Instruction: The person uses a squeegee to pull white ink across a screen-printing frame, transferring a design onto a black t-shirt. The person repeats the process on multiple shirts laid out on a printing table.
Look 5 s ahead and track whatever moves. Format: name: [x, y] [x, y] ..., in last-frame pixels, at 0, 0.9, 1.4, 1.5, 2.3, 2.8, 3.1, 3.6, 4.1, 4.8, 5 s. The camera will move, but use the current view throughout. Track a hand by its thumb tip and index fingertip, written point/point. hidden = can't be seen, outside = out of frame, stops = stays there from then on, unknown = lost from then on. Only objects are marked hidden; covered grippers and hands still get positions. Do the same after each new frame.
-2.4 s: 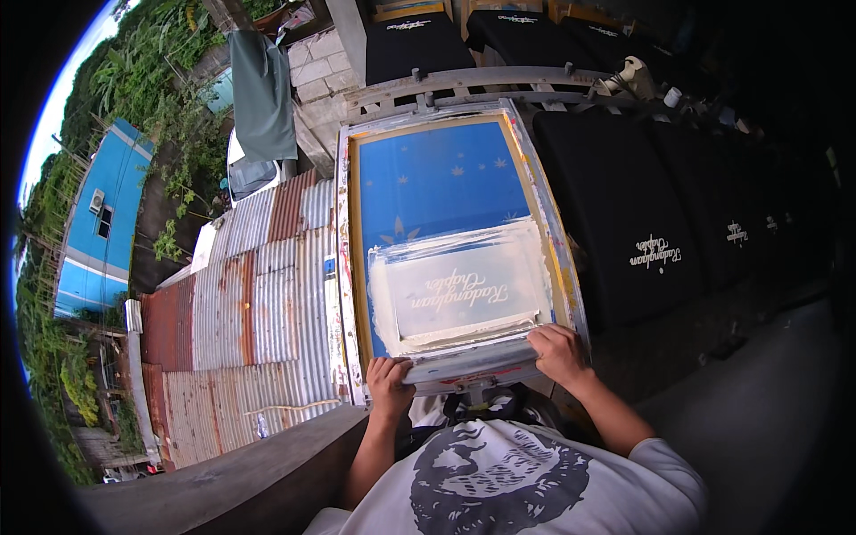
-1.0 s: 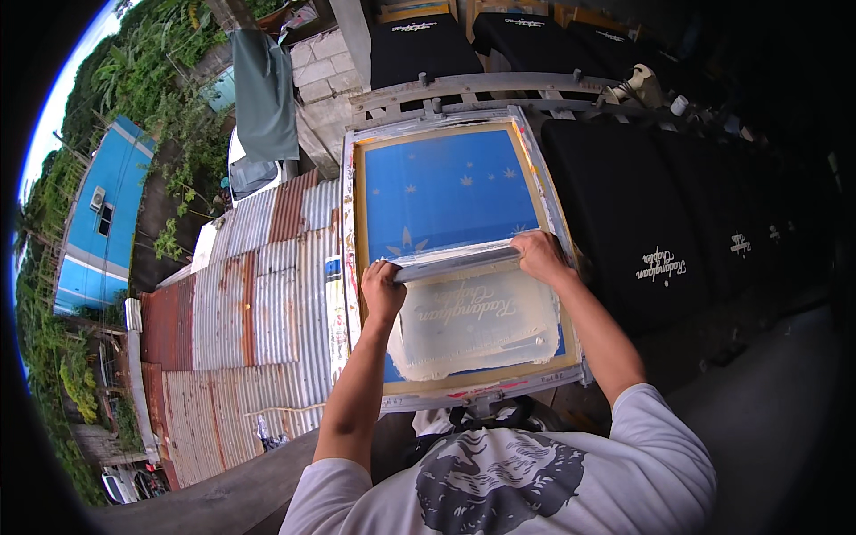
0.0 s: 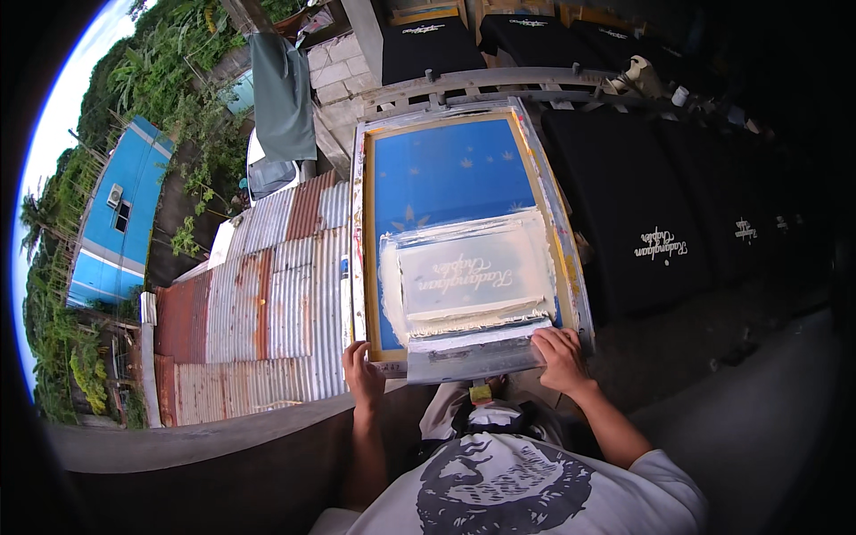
metal-handled squeegee: [476, 356] [495, 360] [489, 358] [487, 358] [488, 357] [478, 358] [472, 310] [468, 269] [455, 233] [458, 235] [471, 319]
left hand: [368, 363]/[367, 345] [361, 334]/[369, 351] [365, 328]/[374, 342] [362, 327]/[371, 341] [361, 329]/[364, 343] [415, 395]/[425, 365] [411, 329]/[415, 315] [404, 285]/[410, 279] [394, 254]/[400, 249] [398, 258]/[402, 253] [410, 334]/[412, 322]
right hand: [549, 353]/[540, 337] [597, 307]/[599, 301] [597, 312]/[600, 306] [596, 312]/[600, 306] [596, 309]/[597, 307] [549, 363]/[542, 344] [539, 298]/[535, 297] [535, 254]/[530, 254] [526, 227]/[522, 227] [529, 231]/[519, 230] [536, 301]/[532, 299]

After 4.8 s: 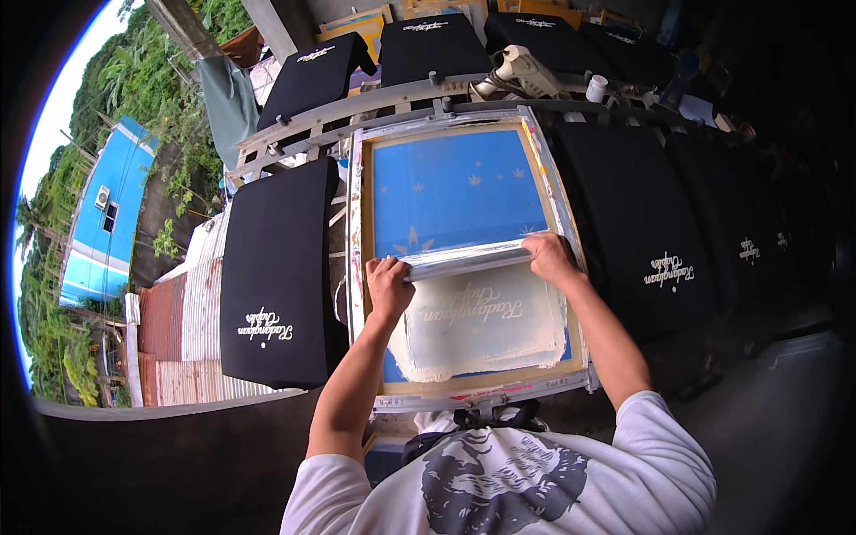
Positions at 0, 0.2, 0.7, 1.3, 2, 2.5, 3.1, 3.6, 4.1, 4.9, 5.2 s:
metal-handled squeegee: [467, 261] [480, 348] [484, 383] [494, 389] [490, 392] [494, 385] [492, 383] [491, 385] [488, 387] [474, 277] [477, 325]
left hand: [404, 284]/[409, 279] [416, 361]/[420, 350] [419, 396]/[425, 382] [353, 358]/[349, 348] [349, 353]/[356, 368] [361, 351]/[369, 363] [357, 344]/[363, 357] [360, 342]/[359, 359] [362, 346]/[359, 347] [406, 295]/[412, 287] [411, 337]/[413, 333]
right hand: [539, 258]/[529, 256] [546, 328]/[542, 327] [555, 365]/[550, 362] [592, 344]/[598, 324] [593, 332]/[597, 322] [596, 331]/[600, 322] [597, 331]/[596, 323] [598, 333]/[596, 326] [585, 339]/[593, 324] [545, 271]/[542, 271] [547, 309]/[543, 309]

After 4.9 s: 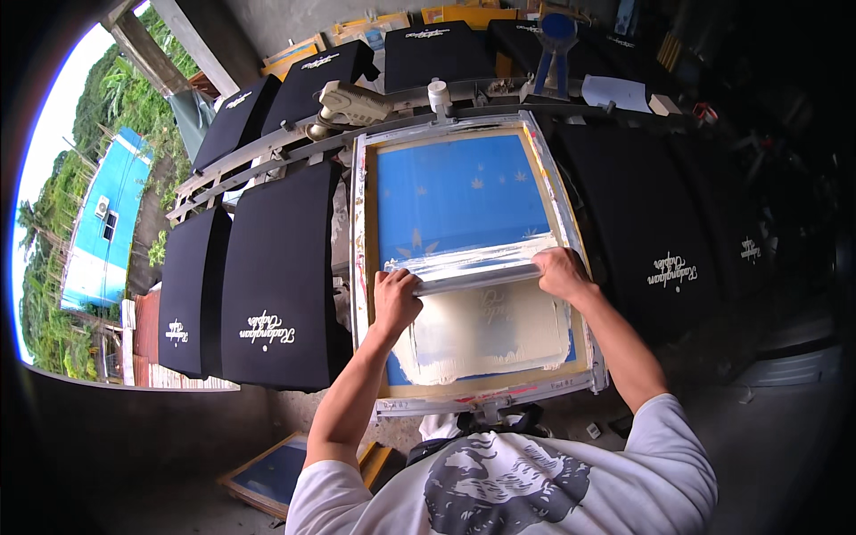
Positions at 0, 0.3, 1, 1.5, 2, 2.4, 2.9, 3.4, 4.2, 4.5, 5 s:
blue mesh screen-printing frame: [471, 254] [471, 254] [471, 254] [471, 254] [471, 254] [471, 254] [471, 254] [471, 254] [467, 252] [475, 247] [599, 228]
metal-handled squeegee: [477, 276] [482, 322] [490, 364] [455, 315] [485, 245] [492, 380] [475, 290] [483, 366] [491, 384] [497, 390] [619, 366]
left hand: [411, 295]/[417, 286] [416, 336]/[419, 331] [423, 376]/[427, 366] [393, 335]/[394, 329] [424, 262]/[429, 255] [423, 384]/[428, 375] [407, 302]/[410, 298] [414, 383]/[420, 366] [359, 359]/[362, 370] [360, 366]/[366, 374] [492, 359]/[497, 368]
right hand: [547, 269]/[543, 269] [549, 305]/[546, 305] [559, 340]/[550, 338] [524, 292]/[520, 293] [552, 236]/[542, 234] [562, 363]/[556, 360] [544, 279]/[534, 277] [555, 348]/[552, 348] [596, 327]/[598, 320] [604, 329]/[605, 321] [684, 310]/[682, 304]

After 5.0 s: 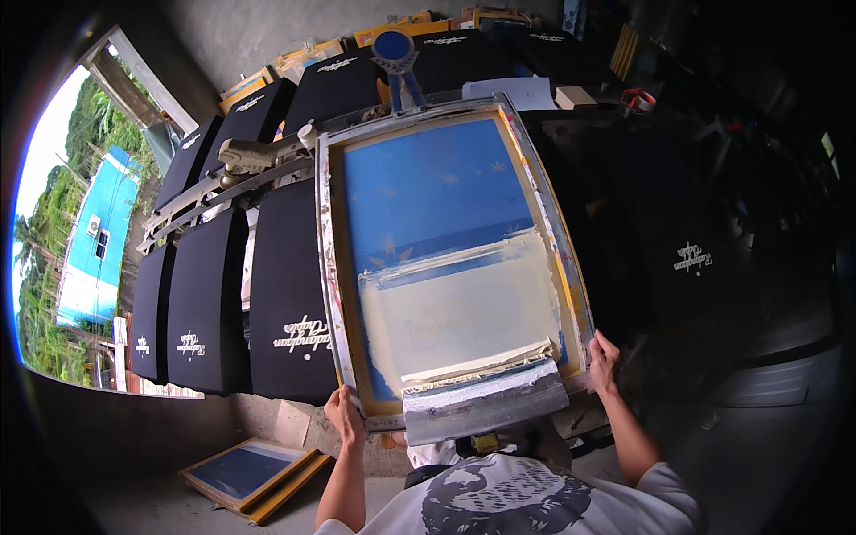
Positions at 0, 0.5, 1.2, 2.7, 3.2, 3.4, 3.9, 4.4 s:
blue mesh screen-printing frame: [449, 257] [525, 257] [523, 249] stops
metal-handled squeegee: [484, 404] [553, 393] [550, 382] [548, 322] [534, 273] [555, 355] [539, 302] [557, 359]
left hand: [343, 385]/[352, 394] [414, 378]/[420, 391] [415, 364]/[417, 384] [479, 341]/[488, 337] [469, 297]/[477, 290] [487, 373]/[494, 364] [473, 319]/[482, 312] [485, 383]/[495, 365]
right hand: [591, 339]/[593, 330] [640, 332]/[640, 326] [639, 324]/[638, 315] [607, 301]/[601, 303] [595, 262]/[587, 262] [614, 327]/[605, 326] [601, 285]/[592, 283] [620, 338]/[618, 338]

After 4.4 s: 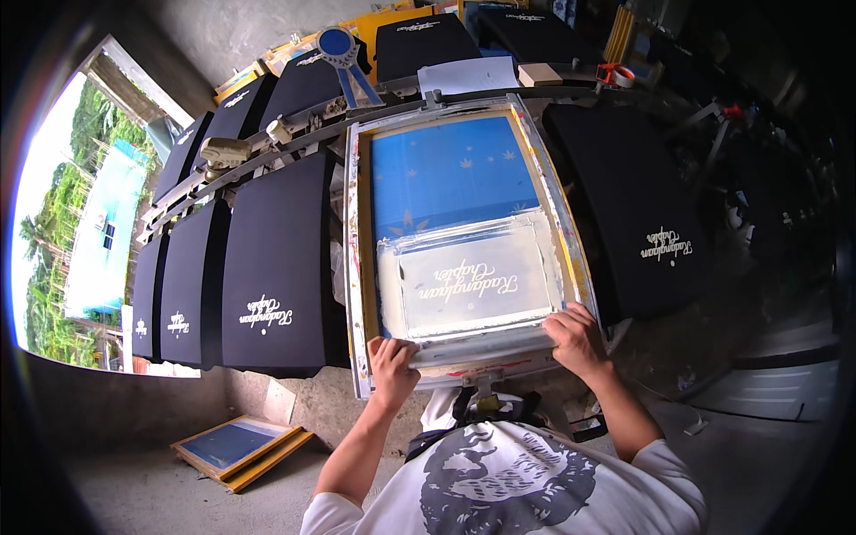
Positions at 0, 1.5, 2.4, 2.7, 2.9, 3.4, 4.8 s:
blue mesh screen-printing frame: [463, 233] [596, 199] [634, 208] stops
metal-handled squeegee: [480, 346] [630, 332] [660, 320] [661, 321] [662, 319] [676, 308] [650, 257]
left hand: [408, 364]/[416, 348] [497, 332]/[506, 346] [561, 316]/[561, 335] [563, 316]/[562, 336] [564, 317]/[561, 329] [632, 332]/[641, 313] [604, 280]/[612, 271]
right hand: [556, 331]/[552, 331] [695, 277]/[692, 273] [713, 280]/[709, 275] [712, 278]/[709, 273] [710, 278]/[709, 271] [708, 292]/[707, 286] [687, 244]/[687, 246]

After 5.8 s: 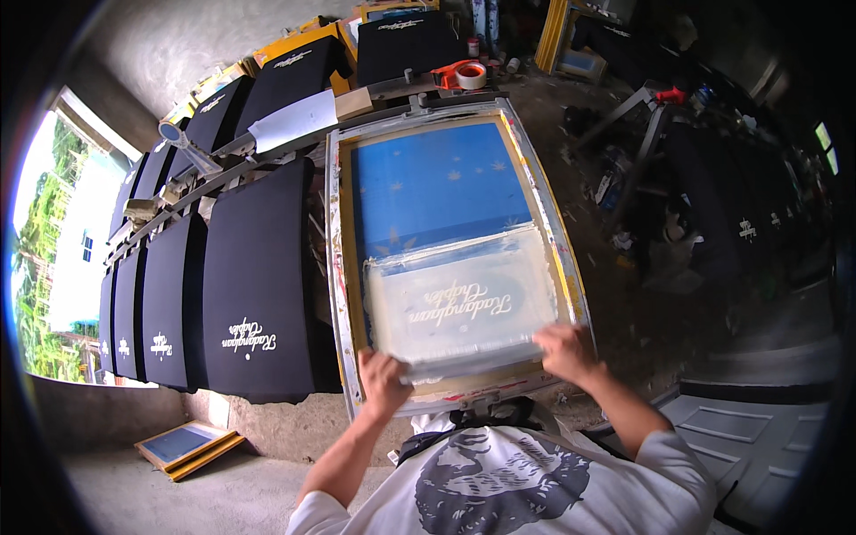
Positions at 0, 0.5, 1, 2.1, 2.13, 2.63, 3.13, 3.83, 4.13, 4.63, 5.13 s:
blue mesh screen-printing frame: [449, 246] [449, 246] [449, 246] [458, 249] [462, 245] [650, 217] [728, 228] [735, 198] [736, 211] [731, 213] [729, 211]
metal-handled squeegee: [471, 360] [466, 321] [473, 368] [491, 395] [495, 395] [644, 355] [709, 327] [744, 292] [750, 295] [744, 294] [742, 293]
left hand: [399, 371]/[404, 367] [397, 340]/[401, 334] [406, 388]/[410, 373] [347, 374]/[352, 390] [350, 374]/[355, 390] [538, 305]/[535, 323] [660, 255]/[656, 267] [702, 264]/[701, 276] [710, 292]/[707, 302] [703, 287]/[697, 294] [703, 281]/[699, 293]
right hand: [546, 339]/[541, 339] [537, 303]/[529, 303] [547, 350]/[543, 348] [596, 324]/[597, 321] [599, 325]/[601, 320] [709, 326]/[707, 322] [745, 335]/[744, 334] [767, 272]/[764, 271] [769, 261]/[765, 263] [764, 264]/[761, 267] [761, 263]/[757, 261]

